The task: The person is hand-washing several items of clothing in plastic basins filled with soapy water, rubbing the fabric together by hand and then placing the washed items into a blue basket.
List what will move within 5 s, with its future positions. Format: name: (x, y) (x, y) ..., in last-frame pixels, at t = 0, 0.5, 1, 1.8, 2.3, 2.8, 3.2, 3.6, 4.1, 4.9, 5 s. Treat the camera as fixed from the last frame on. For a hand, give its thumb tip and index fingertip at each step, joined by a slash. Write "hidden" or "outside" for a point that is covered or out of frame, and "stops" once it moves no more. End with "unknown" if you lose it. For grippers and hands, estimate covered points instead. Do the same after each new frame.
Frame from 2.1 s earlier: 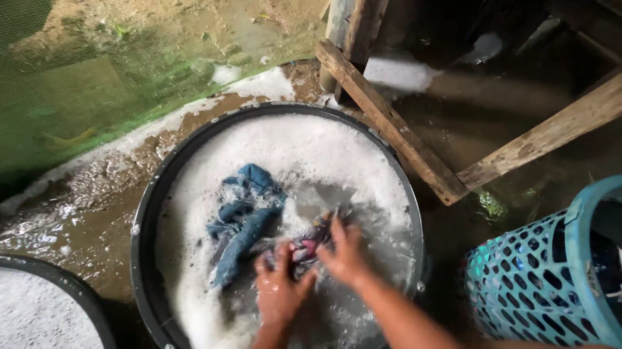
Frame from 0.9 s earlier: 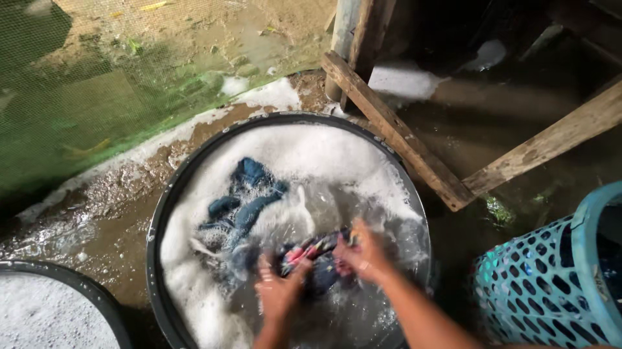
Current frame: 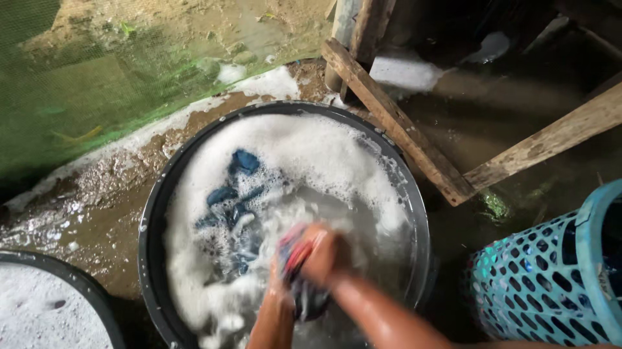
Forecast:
navy floral garment: (301, 267) (299, 265) (274, 269) (309, 258) (330, 232) (359, 193) (377, 214) (340, 214) (332, 211) (307, 240) (312, 223)
left hand: (299, 241)/(307, 237) (304, 293)/(285, 270) (294, 240)/(298, 231) (293, 296)/(283, 285) (331, 285)/(321, 238) (338, 210)/(337, 190) (387, 244)/(388, 205) (305, 180)/(336, 184) (328, 184)/(313, 177) (288, 219)/(298, 225) (268, 215)/(262, 214)
right hand: (298, 247)/(300, 248) (321, 286)/(331, 252) (275, 277)/(287, 259) (321, 262)/(335, 226) (331, 264)/(328, 253) (393, 182)/(392, 184) (360, 197)/(337, 190) (361, 187)/(339, 190) (353, 174)/(318, 185) (306, 216)/(311, 211) (326, 198)/(322, 200)

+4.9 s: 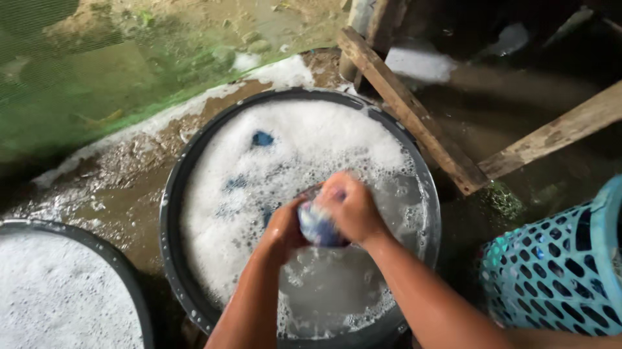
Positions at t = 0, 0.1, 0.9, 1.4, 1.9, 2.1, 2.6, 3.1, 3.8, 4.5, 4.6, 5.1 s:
navy floral garment: (319, 221) (324, 204) outside outside hidden hidden hidden hidden hidden hidden hidden hidden
plain denim-blue shorts: (260, 142) (260, 142) (334, 272) (314, 229) (344, 221) (346, 197) (321, 211) (288, 203) (377, 145) (344, 200) (347, 204) (322, 210)
left hand: (302, 199)/(311, 205) (283, 194)/(276, 193) (336, 296)/(338, 283) (287, 277)/(286, 274) (351, 193)/(346, 190) (352, 173)/(330, 177) (304, 257)/(298, 236) (289, 225)/(294, 219) (228, 138)/(249, 131) (310, 243)/(307, 223) (299, 252)/(297, 244) (336, 172)/(325, 159)
right hand: (321, 192)/(326, 189) (340, 178)/(337, 180) (284, 235)/(278, 201) (347, 261)/(347, 252) (367, 174)/(365, 156) (390, 164)/(387, 165) (338, 251)/(344, 208) (360, 238)/(364, 241) (523, 88)/(524, 66) (334, 245)/(331, 232) (342, 250)/(334, 239) (337, 205)/(331, 180)

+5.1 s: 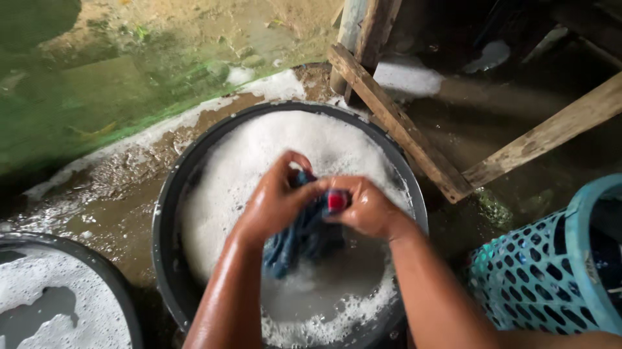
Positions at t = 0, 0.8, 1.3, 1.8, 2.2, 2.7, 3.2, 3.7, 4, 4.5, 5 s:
plain denim-blue shorts: (303, 225) (324, 230) (289, 246) (322, 259) (313, 240) (303, 278) (310, 249) (302, 238) (314, 224) (345, 188) (363, 218)
left hand: (318, 187)/(308, 175) (280, 227)/(282, 230) (280, 223)/(302, 236) (319, 236)/(324, 247) (291, 254)/(248, 233) (289, 273)/(276, 255) (299, 223)/(310, 224) (297, 279)/(284, 255) (302, 274)/(297, 257) (307, 189)/(304, 186) (375, 228)/(378, 174)
right hand: (321, 219)/(314, 195) (361, 190)/(379, 182) (279, 264)/(297, 238) (313, 217)/(325, 226) (336, 229)/(360, 204) (351, 252)/(358, 239) (286, 238)/(298, 240) (322, 270)/(311, 246) (359, 268)/(352, 255) (385, 187)/(375, 161) (367, 200)/(337, 194)

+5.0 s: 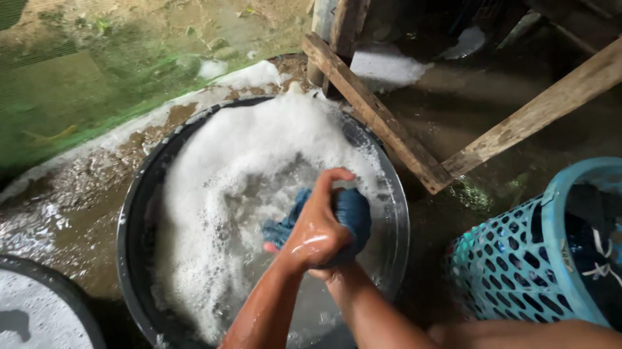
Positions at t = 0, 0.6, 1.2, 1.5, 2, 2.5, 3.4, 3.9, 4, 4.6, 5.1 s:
plain denim-blue shorts: (335, 223) (311, 202) (271, 287) (245, 340) (138, 255) hidden hidden hidden hidden hidden hidden
blue and black patterned drawstring shorts: (600, 262) (600, 262) hidden hidden hidden hidden (590, 234) hidden outside (276, 240) (259, 268)
left hand: (346, 234)/(347, 179) (304, 194)/(293, 167) (285, 197)/(305, 215) (301, 240)/(318, 266) (237, 240)/(255, 232) (361, 192)/(365, 194) (474, 249)/(468, 242) (504, 200)/(468, 124) (410, 175)/(408, 141) (260, 230)/(235, 208) (272, 294)/(253, 267)
right hand: (339, 204)/(309, 200) (337, 189)/(317, 183) (264, 294)/(279, 281) (250, 339)/(257, 322) (200, 226)/(169, 233) (434, 158)/(433, 143) (588, 225)/(578, 202) outside (603, 91)/outside (337, 218)/(348, 184) (323, 260)/(328, 247)

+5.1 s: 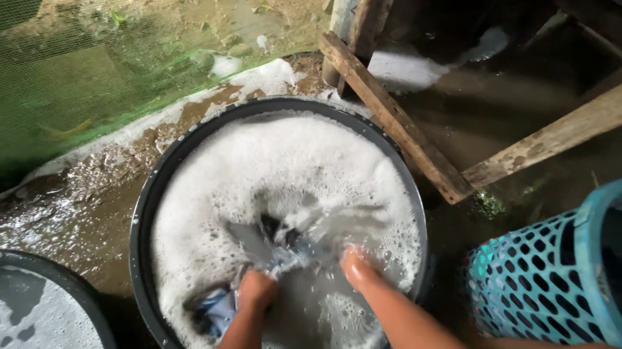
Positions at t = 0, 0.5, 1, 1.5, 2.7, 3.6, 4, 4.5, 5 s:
blue and black patterned drawstring shorts: (267, 262) (274, 235) (290, 264) (307, 274) (300, 243) (298, 264) (296, 282) (291, 253) (276, 220)
left hand: (280, 288)/(261, 260) (266, 231)/(280, 233) (256, 239)/(259, 251) (290, 279)/(271, 250) (258, 267)/(253, 263) (270, 241)/(261, 242) (275, 263)/(258, 257) (283, 219)/(299, 220) (302, 272)/(273, 233)
right hand: (334, 256)/(339, 242) (248, 268)/(270, 276) (289, 234)/(295, 233) (314, 265)/(311, 248) (353, 192)/(352, 193) (333, 219)/(351, 203) (312, 252)/(322, 245) (270, 235)/(283, 241) (307, 252)/(331, 226)

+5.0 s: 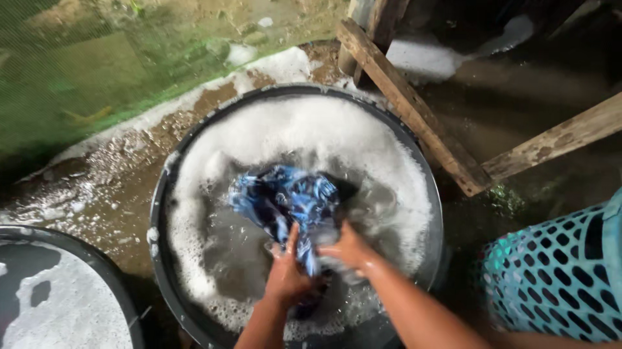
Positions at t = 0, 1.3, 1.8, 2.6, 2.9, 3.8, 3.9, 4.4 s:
blue and black patterned drawstring shorts: (292, 213) (301, 229) (302, 223) (320, 238) (298, 225) (368, 162) (362, 172) (357, 185)
left hand: (317, 265)/(288, 226) (266, 220)/(271, 223) (267, 255)/(251, 258) (297, 220)/(271, 230) (303, 267)/(292, 229) (323, 173)/(316, 162) (341, 186)/(337, 151) (328, 183)/(342, 160)
right hand: (322, 246)/(346, 221) (337, 210)/(351, 203) (355, 237)/(360, 234) (345, 221)/(354, 212) (328, 265)/(328, 255) (436, 142)/(413, 136) (410, 157)/(380, 169) (392, 166)/(362, 160)

